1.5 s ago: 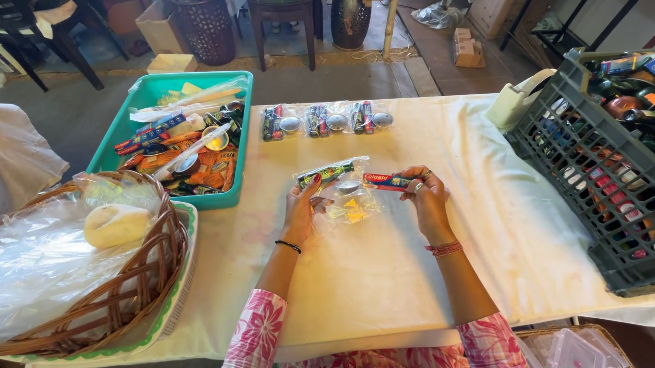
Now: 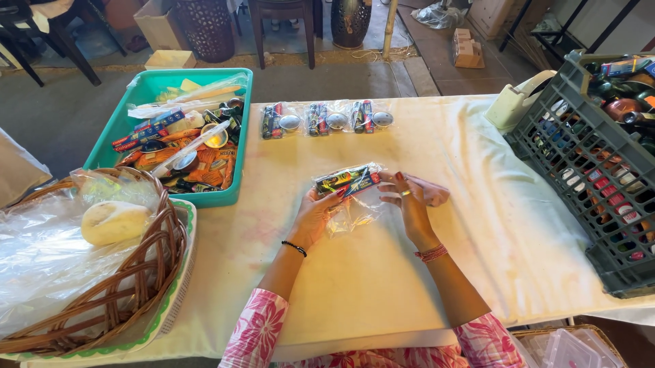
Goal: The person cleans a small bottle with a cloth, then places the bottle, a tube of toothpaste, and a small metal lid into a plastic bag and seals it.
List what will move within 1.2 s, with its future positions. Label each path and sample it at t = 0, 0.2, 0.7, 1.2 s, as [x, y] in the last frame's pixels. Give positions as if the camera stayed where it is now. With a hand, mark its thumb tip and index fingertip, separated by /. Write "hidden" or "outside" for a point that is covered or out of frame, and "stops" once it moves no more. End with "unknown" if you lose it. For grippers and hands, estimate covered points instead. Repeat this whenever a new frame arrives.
right hand: [395, 187]/[384, 177] [381, 187]/[378, 181] stops

